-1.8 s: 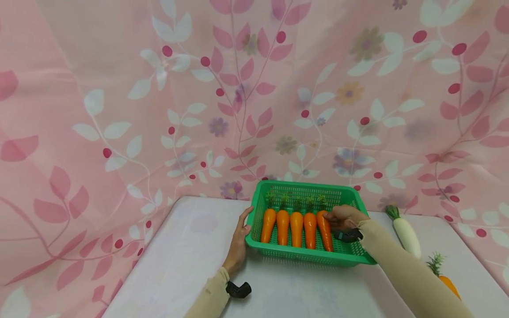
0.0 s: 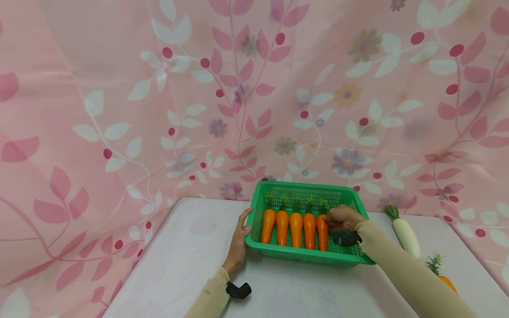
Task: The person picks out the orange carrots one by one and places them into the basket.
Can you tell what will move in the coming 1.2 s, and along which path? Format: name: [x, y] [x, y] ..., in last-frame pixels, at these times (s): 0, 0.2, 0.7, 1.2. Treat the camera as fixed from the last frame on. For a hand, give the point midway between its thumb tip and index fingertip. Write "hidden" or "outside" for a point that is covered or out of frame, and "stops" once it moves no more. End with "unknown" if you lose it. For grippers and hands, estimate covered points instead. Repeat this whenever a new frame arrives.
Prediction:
right hand: [328, 218] [327, 219] [332, 219] [341, 204]

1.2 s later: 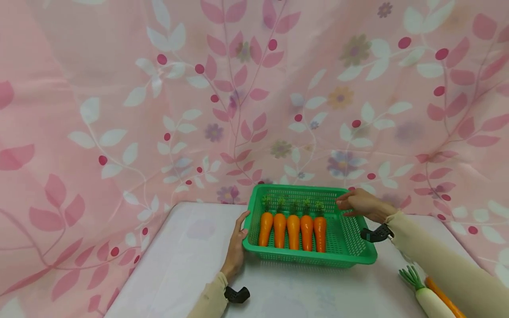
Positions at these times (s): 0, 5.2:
light orange toy carrot: [442, 295] [433, 253]
right hand: [336, 205] [431, 237]

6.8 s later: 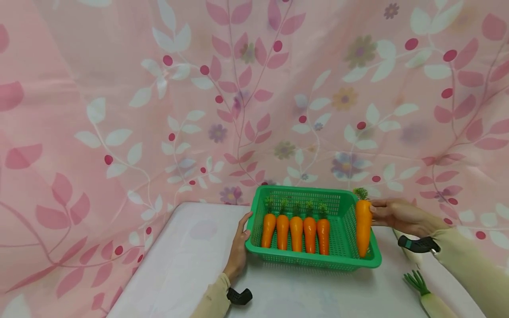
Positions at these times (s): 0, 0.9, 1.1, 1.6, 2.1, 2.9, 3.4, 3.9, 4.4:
light orange toy carrot: [363, 225] [334, 226] [332, 227] [332, 230] [336, 232] stops
right hand: [364, 208] [338, 206] [334, 208] [334, 213] [333, 217] [333, 212] stops

